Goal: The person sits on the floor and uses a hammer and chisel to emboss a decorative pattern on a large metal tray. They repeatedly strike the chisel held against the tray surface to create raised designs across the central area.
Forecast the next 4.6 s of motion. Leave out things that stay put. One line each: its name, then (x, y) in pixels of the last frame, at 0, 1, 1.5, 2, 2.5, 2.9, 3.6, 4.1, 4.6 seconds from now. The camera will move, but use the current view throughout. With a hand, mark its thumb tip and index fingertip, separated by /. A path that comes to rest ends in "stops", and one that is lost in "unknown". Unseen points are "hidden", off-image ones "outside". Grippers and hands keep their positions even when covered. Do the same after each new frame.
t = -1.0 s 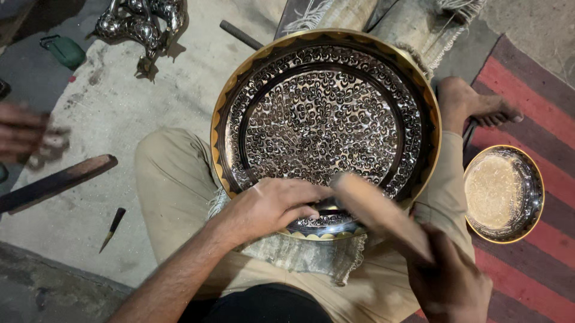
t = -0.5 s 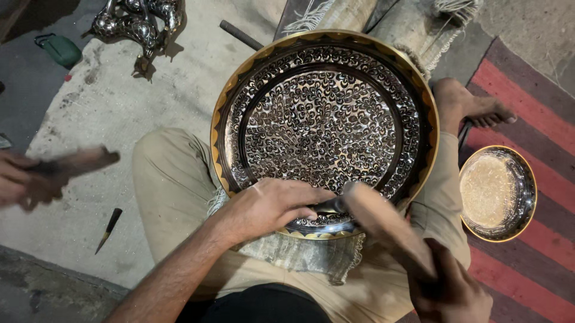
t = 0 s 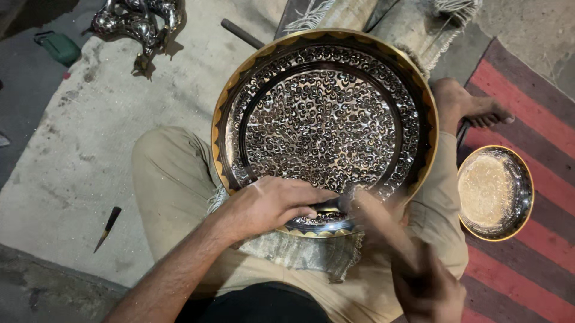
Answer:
wooden mallet stick: (388, 233) (450, 190) (444, 215) (498, 197) (396, 219) (446, 223) (465, 210) (388, 205) (431, 198)
metal chisel: (331, 205) (328, 193) (327, 194) (328, 195) (329, 199) (327, 200) (326, 194) stops
left hand: (318, 217)/(338, 193) (316, 212)/(328, 184) (314, 211)/(328, 184) (313, 212)/(327, 186) (316, 213)/(332, 188) (312, 213)/(329, 188) (313, 214)/(324, 184) (316, 215)/(327, 187) (316, 216)/(330, 187)
right hand: (397, 267)/(416, 244) (401, 248)/(431, 214) (405, 241)/(422, 226) (410, 243)/(423, 233) (405, 265)/(424, 230) (410, 262)/(439, 231) (406, 244)/(434, 241) (405, 246)/(423, 216) (407, 246)/(427, 228)

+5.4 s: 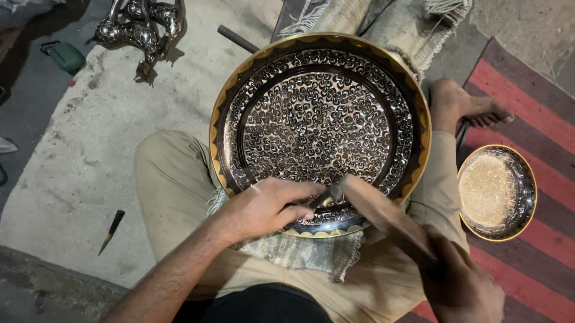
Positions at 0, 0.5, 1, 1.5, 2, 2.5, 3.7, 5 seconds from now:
wooden mallet stick: (392, 223) (489, 213) (483, 185) (450, 179) (489, 187) (479, 192) (451, 166) (409, 238)
metal chisel: (323, 196) (327, 197) (329, 196) (328, 197) (329, 198) (330, 198) (254, 174) (350, 209)
left hand: (309, 218)/(319, 192) (318, 219)/(326, 187) (321, 218)/(327, 189) (319, 218)/(326, 189) (318, 218)/(326, 189) (318, 219)/(328, 189) (258, 197)/(263, 172) (327, 221)/(354, 200)
right hand: (418, 257)/(430, 232) (427, 250)/(459, 226) (430, 234)/(451, 207) (407, 234)/(423, 225) (426, 229)/(450, 216) (418, 230)/(438, 217) (392, 205)/(427, 190) (409, 285)/(439, 259)

